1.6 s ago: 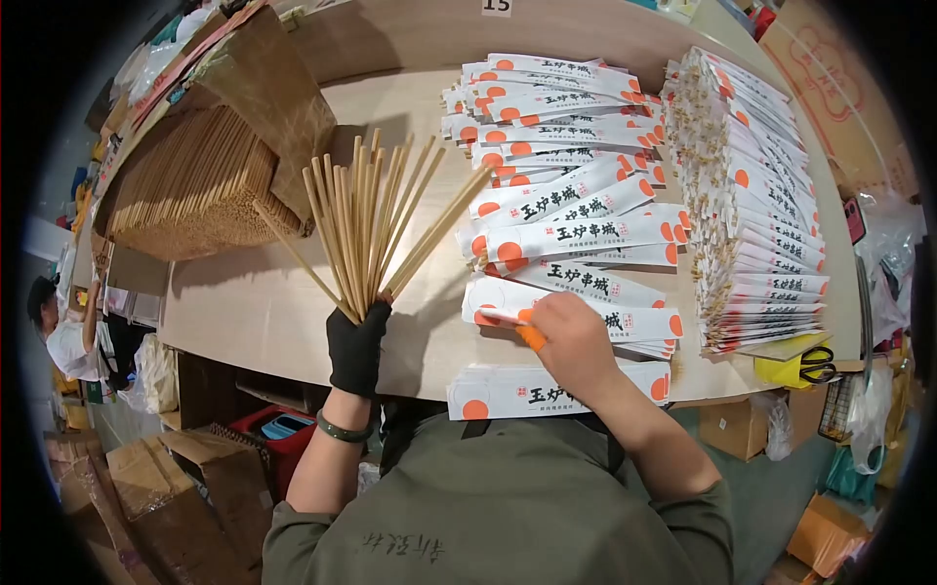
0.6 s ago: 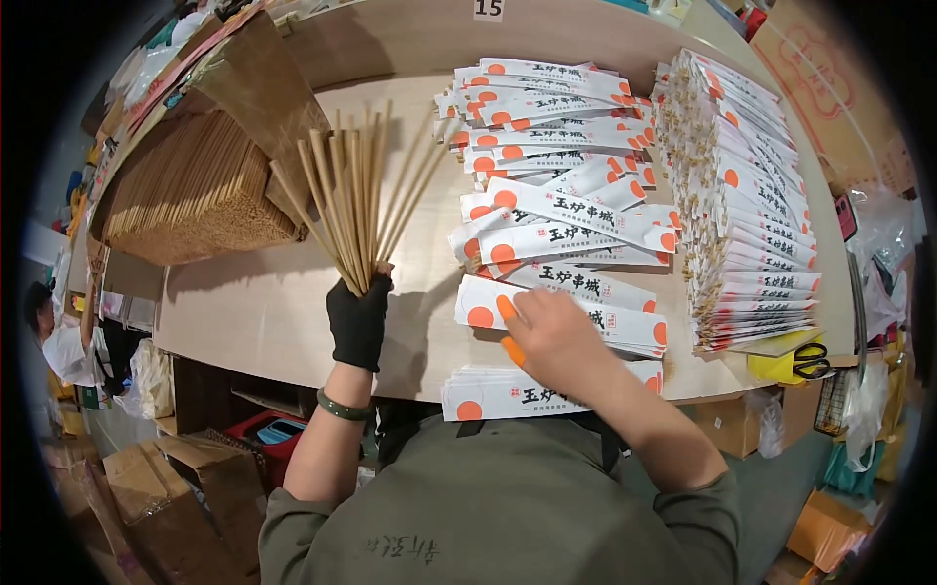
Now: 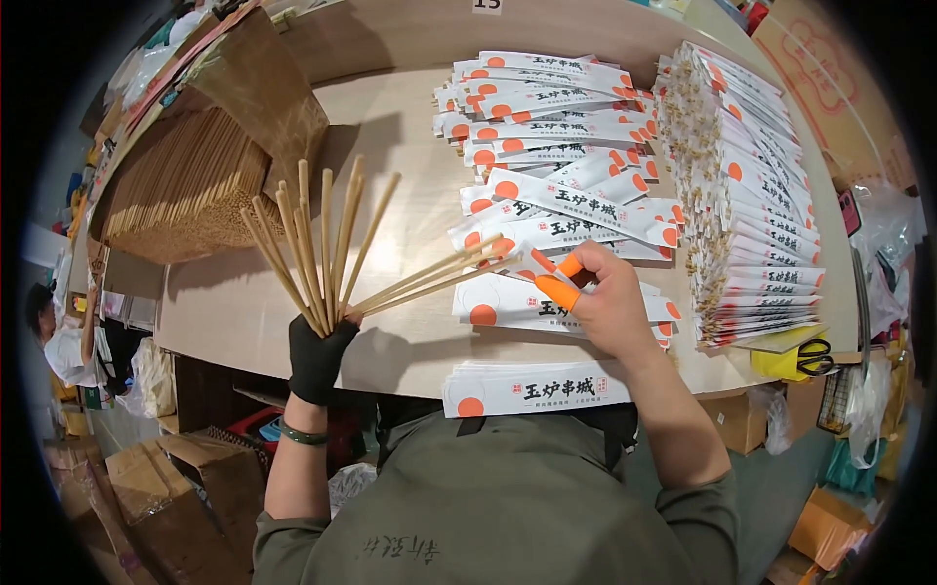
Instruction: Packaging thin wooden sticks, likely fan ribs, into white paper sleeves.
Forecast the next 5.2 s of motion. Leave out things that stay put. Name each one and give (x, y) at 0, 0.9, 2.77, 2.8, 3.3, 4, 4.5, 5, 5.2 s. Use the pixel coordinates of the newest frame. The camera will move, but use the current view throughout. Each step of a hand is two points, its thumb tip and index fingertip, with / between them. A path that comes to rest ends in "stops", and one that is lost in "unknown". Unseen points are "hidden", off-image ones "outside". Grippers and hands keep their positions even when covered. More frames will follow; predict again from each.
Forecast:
bundle of wooden sticks: (322, 256) (351, 225) (364, 233) (367, 232) (380, 259) (380, 229) (389, 206) (336, 236) (329, 237)
white printed paper sleeve: (589, 285) (564, 243) hidden hidden hidden hidden hidden hidden hidden
white printed paper sleeve: hidden (564, 310) (582, 261) (582, 261) hidden hidden hidden hidden hidden
white printed paper sleeve: hidden hidden (572, 318) (572, 317) (604, 284) (557, 314) (576, 254) stops
white printed paper sleeve: hidden hidden hidden hidden hidden hidden (575, 318) (604, 290) (613, 295)
left hand: (351, 314)/(351, 319) (369, 267)/(366, 256) (379, 289)/(388, 294) (378, 291)/(387, 295) (372, 327)/(370, 322) (397, 301)/(410, 292) (398, 271)/(404, 278) (356, 299)/(356, 302) (351, 304)/(348, 304)
right hand: (544, 288)/(561, 287) (521, 318)/(518, 300) (521, 328)/(521, 320) (521, 326)/(525, 320) (552, 281)/(571, 282) (496, 326)/(501, 309) (518, 333)/(517, 321) (549, 286)/(567, 291) (557, 292)/(572, 296)

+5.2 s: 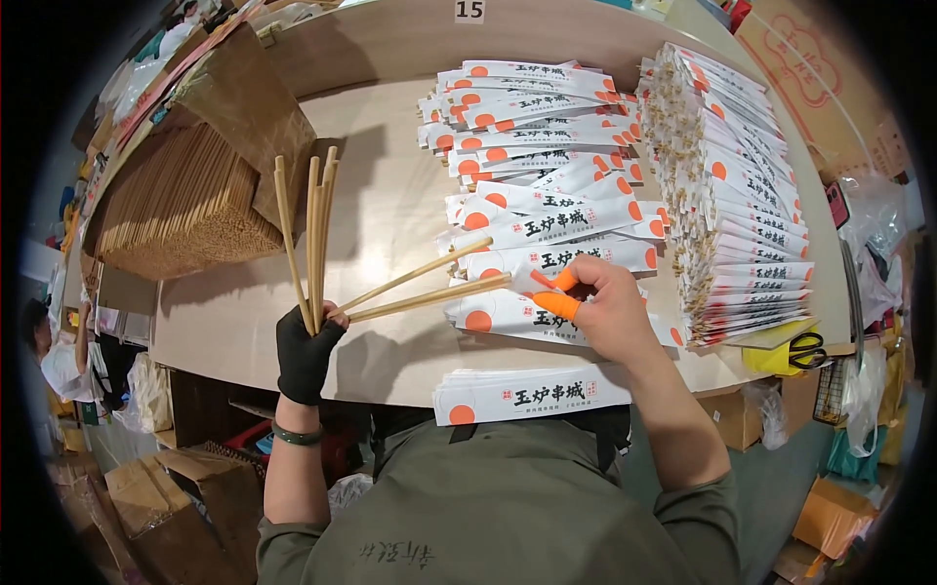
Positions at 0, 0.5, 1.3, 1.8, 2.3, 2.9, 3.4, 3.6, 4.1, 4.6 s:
bundle of wooden sticks: (318, 252) (347, 231) (320, 259) (361, 262) (323, 215) (342, 228) (368, 258) (371, 274) (289, 217) (453, 245)
white printed paper sleeve: (597, 300) (545, 224) (545, 224) (545, 224) hidden hidden hidden hidden hidden hidden
white printed paper sleeve: hidden hidden (589, 297) (601, 289) (587, 247) (561, 262) (561, 262) (561, 262) hidden hidden
white printed paper sleeve: hidden hidden hidden hidden hidden (564, 321) (572, 315) (589, 297) (544, 242) (560, 221)
left hand: (341, 317)/(339, 317) (376, 285)/(375, 271) (356, 327)/(357, 328) (350, 341)/(350, 338) (348, 281)/(358, 286) (349, 287)/(354, 279) (362, 322)/(366, 323) (356, 333)/(354, 334) (352, 279)/(364, 288) (442, 322)/(448, 327)
right hand: (542, 299)/(558, 302) (502, 311)/(494, 283) (531, 298)/(548, 301) (543, 315)/(547, 299) (526, 256)/(530, 250) (515, 343)/(509, 327) (523, 314)/(539, 313) (529, 306)/(545, 306) (529, 268)/(529, 234) (503, 354)/(493, 301)

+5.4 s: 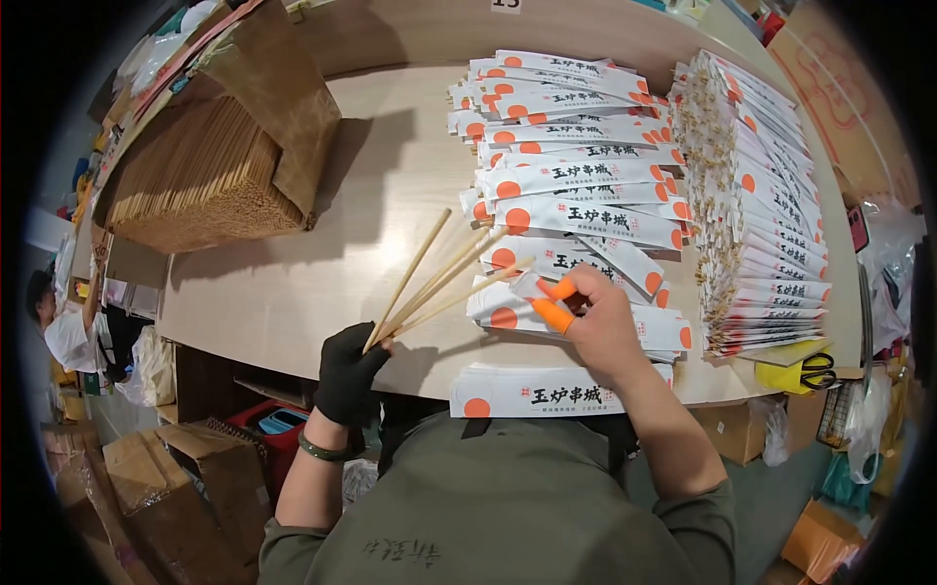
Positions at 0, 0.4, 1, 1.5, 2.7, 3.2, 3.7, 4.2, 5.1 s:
bundle of wooden sticks: (432, 285) (422, 298) (428, 323) (402, 201) hidden hidden hidden hidden hidden
white printed paper sleeve: (600, 307) (609, 307) (601, 307) (577, 247) hidden hidden hidden hidden hidden
white printed paper sleeve: hidden hidden hidden (582, 316) (577, 215) hidden hidden hidden hidden
left hand: (388, 345)/(391, 337) (372, 347)/(372, 347) (371, 333)/(380, 314) (400, 258)/(415, 266) (489, 304)/(469, 254) (514, 345)/(514, 304) (257, 126)/(227, 122) (252, 159)/(234, 151) (444, 324)/(422, 292)
right hand: (539, 310)/(553, 309) (555, 309)/(565, 305) (543, 321)/(540, 304) (528, 345)/(522, 326) (553, 262)/(552, 220) (588, 345)/(569, 294) (593, 226)/(586, 191) (578, 245)/(574, 219) (371, 309)/(375, 259)

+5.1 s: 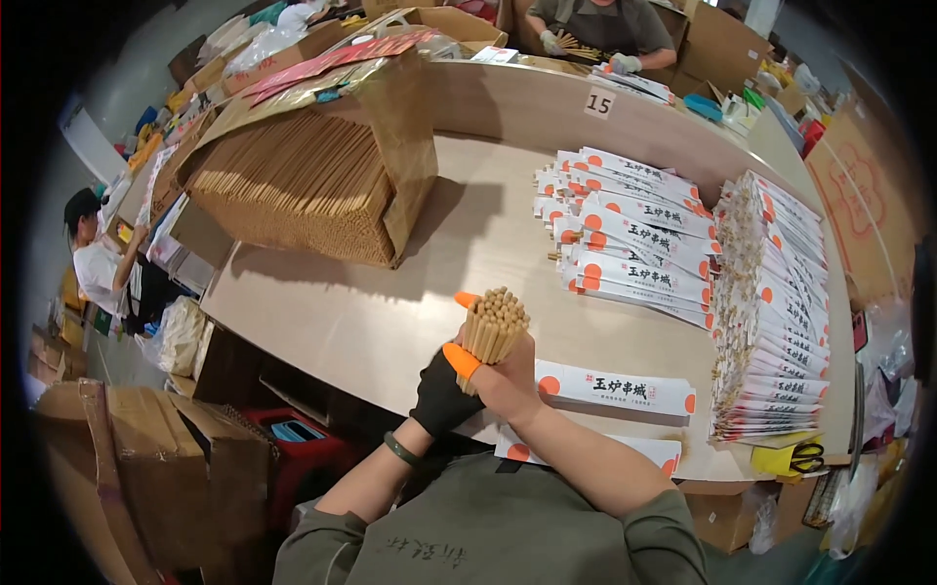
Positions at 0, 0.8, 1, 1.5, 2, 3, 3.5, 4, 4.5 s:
thick bundle of wooden sticks: (490, 333) (451, 289) (451, 289) (436, 291) (413, 304) (460, 253) (433, 292) (444, 298) (456, 304)
white printed paper sleeve: (615, 388) (606, 386) (610, 387) (617, 386) (619, 385) (622, 327) stops
left hand: (495, 379)/(481, 348) (485, 367)/(488, 352) (482, 363)/(482, 354) (460, 373)/(458, 367) (427, 373)/(422, 364) (481, 342)/(476, 335) (446, 365)/(443, 358) unknown
right hand: (455, 351)/(467, 310) (568, 402)/(564, 382) (571, 408)/(565, 390) (572, 410)/(566, 390) (570, 391)/(572, 381) (567, 394)/(564, 377) (564, 396)/(570, 386) (572, 382)/(579, 378) (575, 382)/(578, 376)

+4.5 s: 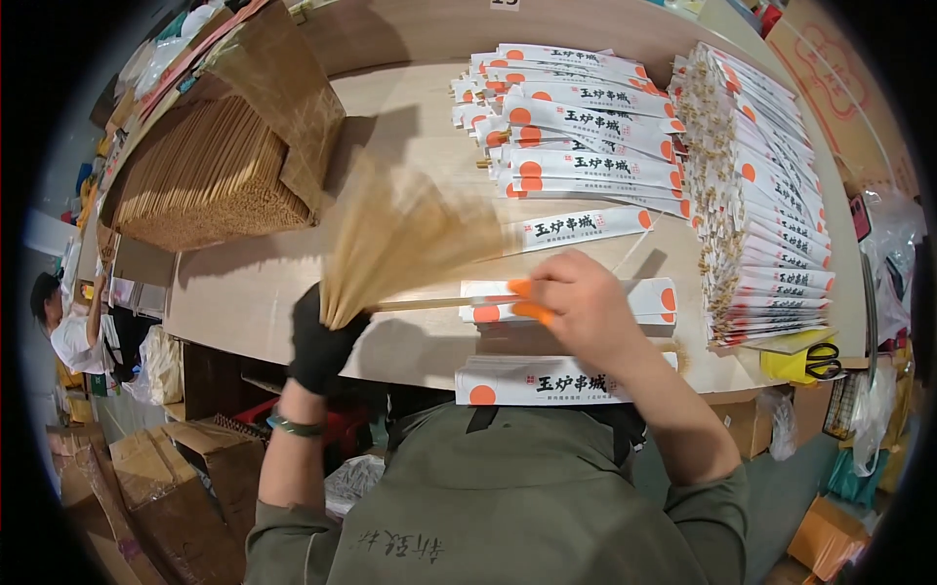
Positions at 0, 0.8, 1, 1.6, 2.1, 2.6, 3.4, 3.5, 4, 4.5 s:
thick bundle of wooden sticks: (381, 246) (355, 195) (360, 206) (385, 227) (408, 200) (366, 138) (359, 223) (351, 229) (358, 168) (346, 202)
white printed paper sleeve: (578, 297) (579, 239) (579, 239) (579, 239) (579, 239) (579, 239) (579, 239) (579, 239) (579, 239) hidden
white printed paper sleeve: hidden (580, 305) (577, 302) (607, 260) (618, 243) (550, 229) (579, 186) stops
white printed paper sleeve: hidden hidden hidden hidden hidden hidden (581, 306) (595, 291) (566, 287) (566, 222)
left hand: (373, 307)/(365, 293) (395, 279)/(396, 265) (392, 289)/(393, 280) (385, 317)/(381, 312) (379, 288)/(371, 274) (431, 227)/(425, 220) (385, 292)/(374, 286) (370, 297)/(361, 292) (431, 262)/(437, 247) (380, 275)/(378, 274)
right hand: (528, 304)/(531, 297) (533, 332)/(526, 320) (525, 324)/(529, 316) (561, 257)/(574, 258) (582, 252)/(581, 241) (498, 266)/(484, 241) (522, 315)/(535, 308) (535, 290)/(553, 291) (493, 296)/(483, 278) (532, 338)/(527, 324)

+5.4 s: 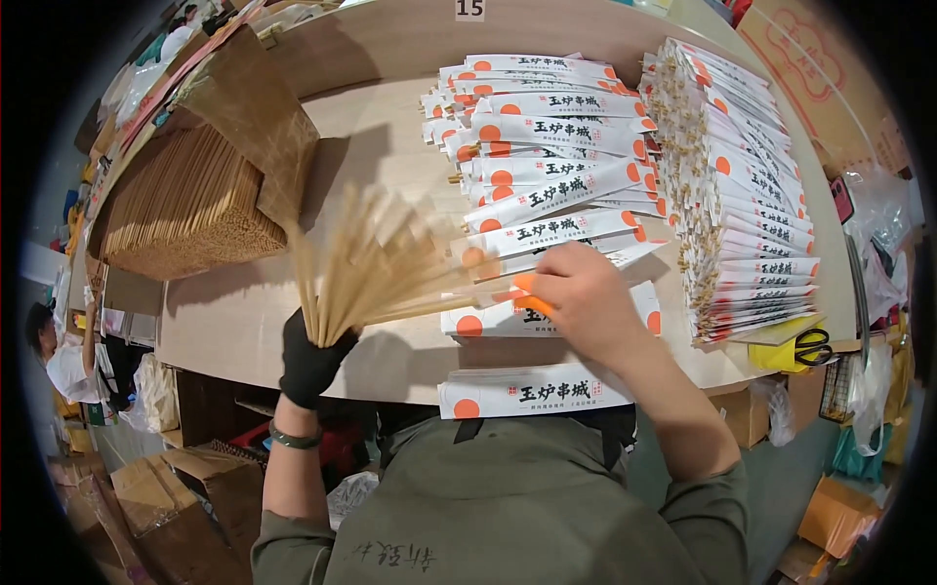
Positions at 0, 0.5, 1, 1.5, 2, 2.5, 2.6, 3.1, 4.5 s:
thick bundle of wooden sticks: (359, 266) (324, 191) (338, 239) (373, 260) (319, 212) (310, 245) (312, 257) (342, 193) (316, 205)
white printed paper sleeve: (578, 273) (553, 245) (553, 245) (553, 245) hidden hidden hidden hidden hidden
white printed paper sleeve: hidden (553, 312) (566, 320) (587, 273) (549, 239) (549, 239) (549, 239) hidden hidden
white printed paper sleeve: hidden hidden hidden hidden (559, 320) (574, 298) (578, 293) (537, 243) (546, 218)
white printed paper sleeve: hidden hidden hidden hidden hidden hidden hidden (552, 314) (546, 250)
left hand: (358, 323)/(345, 304) (385, 268)/(382, 267) (372, 304)/(370, 305) (361, 319)/(354, 311) (371, 285)/(373, 281) (346, 314)/(341, 312) (345, 318)/(334, 314) (398, 275)/(406, 275) (379, 272)/(381, 265)
right hand: (534, 297)/(542, 289) (507, 331)/(500, 314) (510, 330)/(521, 324) (527, 295)/(537, 289) (512, 344)/(505, 325) (523, 299)/(538, 301) (529, 291)/(539, 293) (477, 306)/(471, 282) (473, 357)/(463, 335)

